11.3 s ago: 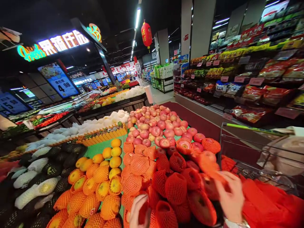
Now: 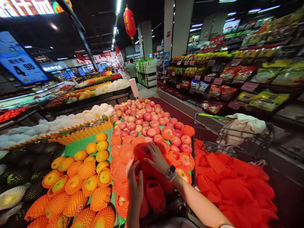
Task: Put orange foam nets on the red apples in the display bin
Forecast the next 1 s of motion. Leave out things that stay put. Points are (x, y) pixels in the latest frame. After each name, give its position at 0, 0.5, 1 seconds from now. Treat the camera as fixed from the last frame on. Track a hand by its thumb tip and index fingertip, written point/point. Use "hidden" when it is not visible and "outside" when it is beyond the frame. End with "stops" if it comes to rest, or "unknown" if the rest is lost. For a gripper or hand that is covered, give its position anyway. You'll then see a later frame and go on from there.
left hand: (139, 170)/(139, 161) (152, 154)/(149, 147) (148, 164)/(147, 155)
right hand: (144, 158)/(145, 144) (218, 178)/(214, 175) (202, 175)/(203, 179)

